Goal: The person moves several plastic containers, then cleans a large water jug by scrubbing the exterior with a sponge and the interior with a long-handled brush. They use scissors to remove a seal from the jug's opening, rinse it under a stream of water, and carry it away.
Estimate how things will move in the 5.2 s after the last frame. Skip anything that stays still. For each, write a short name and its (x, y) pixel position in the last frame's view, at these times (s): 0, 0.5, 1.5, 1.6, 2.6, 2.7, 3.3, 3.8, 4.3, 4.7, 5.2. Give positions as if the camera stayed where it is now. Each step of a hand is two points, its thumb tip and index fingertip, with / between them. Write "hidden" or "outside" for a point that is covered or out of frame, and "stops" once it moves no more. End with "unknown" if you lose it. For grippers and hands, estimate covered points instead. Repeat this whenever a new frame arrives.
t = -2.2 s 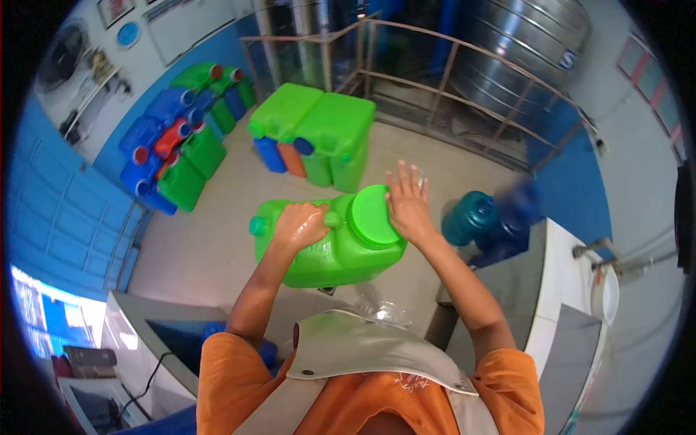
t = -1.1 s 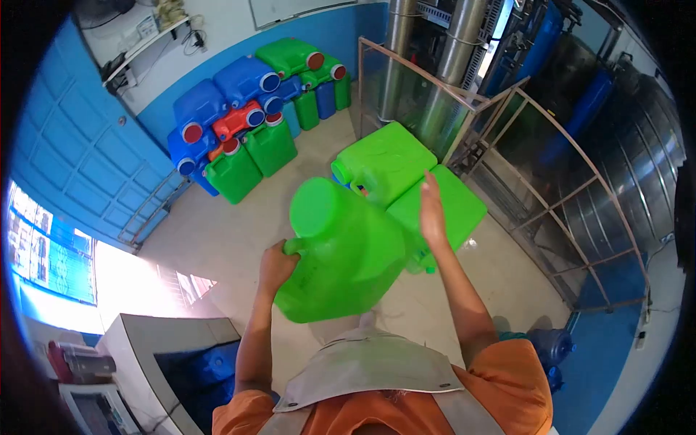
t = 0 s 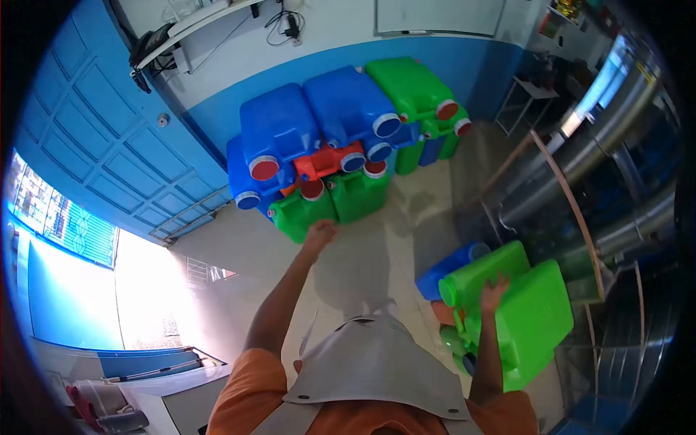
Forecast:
blue jerrycan with red lid: (278, 128) (279, 122) (276, 240) (300, 263) outside outside outside outside stops
blue jerrycan with blue lid: (350, 107) (349, 104) (396, 285) (403, 316) outside outside outside outside stops
left hand: (335, 224)/(336, 220) (294, 142)/(299, 143) (254, 261)/(250, 257) (279, 284)/(275, 277) outside outside outside outside outside unknown
right hand: (488, 279)/(502, 268) (357, 132)/(359, 136) (404, 311)/(405, 315) (408, 342)/(409, 345) outside outside outside unknown

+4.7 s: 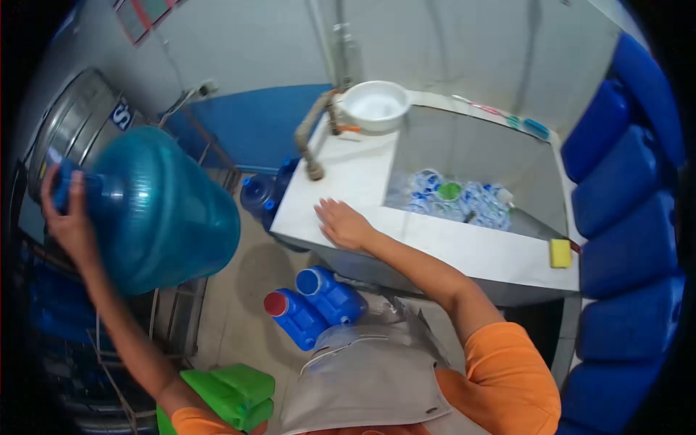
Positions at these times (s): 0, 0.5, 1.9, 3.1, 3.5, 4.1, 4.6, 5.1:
large teal water jug: (158, 212) (408, 85) (453, 190) (457, 189) (451, 196) (447, 201) (447, 200) (442, 207)
yellow sponge: (560, 253) (560, 253) (560, 253) (446, 165) (452, 154) (474, 147) (464, 132) (381, 98)
blue jug cap: (62, 185) outside (430, 144) (425, 139) (417, 160) (426, 164) (419, 167) (418, 173)
left hand: (80, 175)/(66, 159) outside (446, 134)/(443, 130) (438, 127)/(431, 127) (430, 146)/(429, 146) (442, 151)/(435, 144) (434, 151)/(425, 144) (428, 158)/(421, 150)
right hand: (327, 225)/(323, 206) (529, 187)/(532, 179) (537, 219)/(546, 203) (456, 164)/(452, 152) (456, 155)/(455, 147) (480, 148)/(475, 149) (465, 136)/(464, 126) (376, 112)/(367, 103)

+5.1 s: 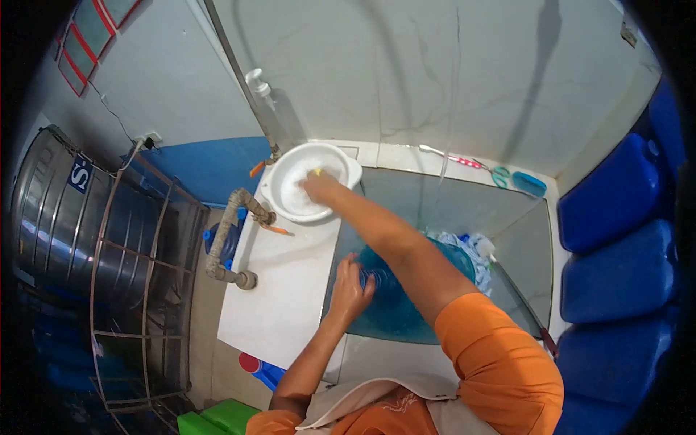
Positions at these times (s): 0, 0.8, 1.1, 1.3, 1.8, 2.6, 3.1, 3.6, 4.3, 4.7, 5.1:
large teal water jug: (405, 285) (444, 287) (430, 282) (452, 284) (454, 283) (439, 278) (451, 282) (485, 272) (474, 288) (420, 281) (420, 283)
yellow sponge: (316, 173) (429, 227) (451, 269) (442, 231) (443, 234) (458, 268) (472, 269) (489, 262) (448, 213) (398, 244) (308, 188)
blue jug cap: (363, 279) (394, 283) (366, 277) (404, 282) (405, 281) (377, 267) (405, 268) (427, 271) (459, 276) (359, 266) (367, 267)
left hand: (371, 273)/(363, 262) (404, 275)/(399, 263) (368, 261)/(363, 262) (410, 273)/(406, 265) (411, 272)/(407, 258) (386, 260)/(376, 256) (412, 260)/(406, 260) (508, 234)/(504, 228) (468, 277)/(467, 273) (360, 254)/(357, 256) (372, 254)/(368, 256)
right hand: (310, 193)/(301, 178) (435, 234)/(431, 233) (448, 268)/(452, 259) (453, 235)/(447, 234) (457, 231)/(450, 233) (461, 261)/(459, 263) (473, 272)/(478, 263) (488, 282)/(491, 266) (464, 225)/(455, 218) (408, 262)/(398, 249) (387, 190)/(388, 191)

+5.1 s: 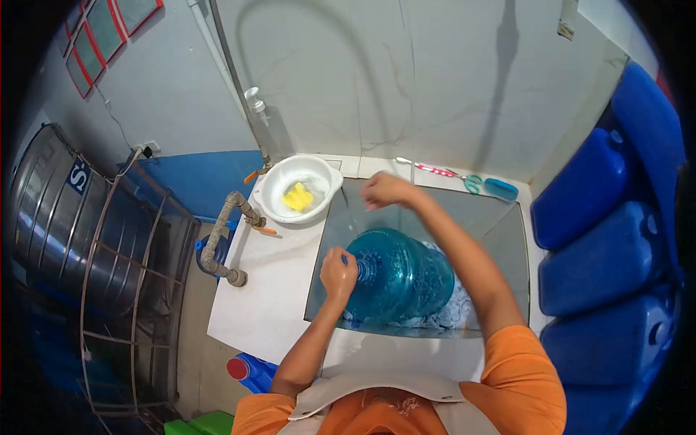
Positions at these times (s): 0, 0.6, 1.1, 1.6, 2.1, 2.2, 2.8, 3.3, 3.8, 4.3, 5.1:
large teal water jug: (396, 276) (419, 253) (419, 251) (416, 249) (420, 252) (421, 250) (430, 258) (442, 270) (461, 293) (461, 289) (463, 288)
teal-handled scissors: (469, 182) (469, 182) (469, 182) (469, 182) (469, 182) (469, 182) (468, 177) (472, 215) (509, 314) (510, 312) (520, 292)
blue jug cap: (347, 262) (408, 198) (401, 208) (396, 205) (402, 203) (404, 198) (404, 246) (427, 263) (467, 288) (475, 285) (482, 285)
left hand: (351, 249)/(348, 252) (411, 188)/(406, 185) (407, 183)/(412, 187) (404, 182)/(407, 186) (406, 179)/(408, 187) (407, 179)/(410, 187) (418, 215)/(417, 234) (433, 224)/(438, 252) (470, 254)/(476, 270) (480, 284)/(473, 265) (488, 282)/(481, 267)
right hand: (364, 193)/(365, 195) (413, 170)/(408, 175) (408, 166)/(405, 173) (408, 170)/(405, 175) (405, 164)/(401, 171) (405, 165)/(400, 171) (472, 184)/(472, 182) (472, 216)/(472, 220) (517, 297)/(501, 327) (509, 310)/(512, 329) (531, 312)/(534, 310)

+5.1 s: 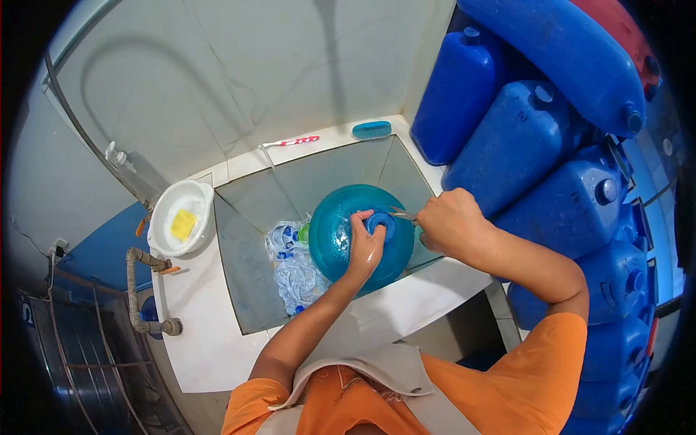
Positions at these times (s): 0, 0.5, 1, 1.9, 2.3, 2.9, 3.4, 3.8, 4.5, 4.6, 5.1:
large teal water jug: (361, 237) (361, 238) (360, 238) (361, 243) (357, 243) (356, 242) (356, 239) (358, 242) (356, 246) (355, 246) (350, 247)
teal-handled scissors: (411, 216) (412, 203) (399, 194) (374, 199) (382, 202) (375, 205) (395, 209) (400, 215) (412, 181) (386, 213) (373, 234)
blue jug cap: (380, 226) (379, 228) (370, 231) (365, 233) (364, 234) (362, 234) (365, 227) (371, 228) (359, 238) stops
blue plastic seal strip: hidden hidden hidden (364, 215) (365, 216) (364, 218) (383, 228) (390, 231) (395, 189) (406, 191) hidden
left hand: (383, 221)/(370, 210) (380, 223)/(368, 209) (369, 227)/(362, 211) (365, 209)/(360, 211) (367, 211)/(363, 216) (358, 211)/(352, 216) (346, 219)/(341, 218) (345, 235)/(340, 230) (366, 213)/(366, 218) (361, 206)/(364, 215) (351, 206)/(359, 219)
right hand: (436, 230)/(438, 227) (425, 212)/(437, 196) (407, 208)/(412, 199) (374, 210)/(380, 206) (375, 214)/(377, 207) (370, 213)/(372, 207) (383, 216)/(385, 215) (388, 222)/(391, 218) (418, 196)/(427, 190) (403, 217)/(413, 212) (387, 245)/(395, 239)

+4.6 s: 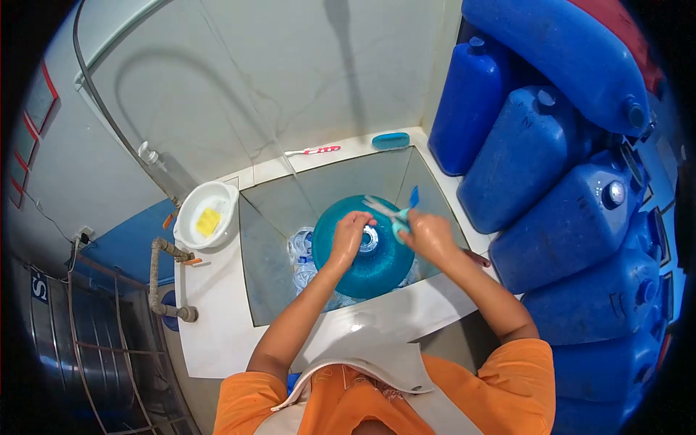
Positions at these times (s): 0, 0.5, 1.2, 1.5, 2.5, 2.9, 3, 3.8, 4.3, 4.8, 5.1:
large teal water jug: (363, 247) (360, 248) (354, 250) (353, 252) (325, 226) (332, 233) (330, 231) (314, 228) (314, 235) (288, 259) (285, 259)
teal-handled scissors: (394, 217) (381, 236) (453, 287) (455, 294) stops
blue jug cap: (367, 238) (366, 241) (351, 240) (321, 227) hidden hidden hidden hidden hidden (217, 302) (212, 306)
left hand: (370, 210)/(374, 219) (362, 210)/(370, 223) (337, 205)/(352, 226) (294, 213)/(318, 215) (254, 252)/(249, 248) (313, 253)/(311, 245) (313, 251)/(312, 245) (314, 270)/(313, 270) (285, 233)/(279, 238) (209, 286)/(200, 286) (265, 230)/(267, 221)
right hand: (410, 222)/(420, 217) (393, 247)/(401, 242) (460, 295)/(464, 283) (357, 262)/(359, 227) (316, 201)/(329, 193) (368, 226)/(381, 220) (367, 230)/(381, 223) (342, 230)/(355, 224) (328, 224)/(342, 219) (277, 241)/(279, 220) (253, 223)/(251, 212)

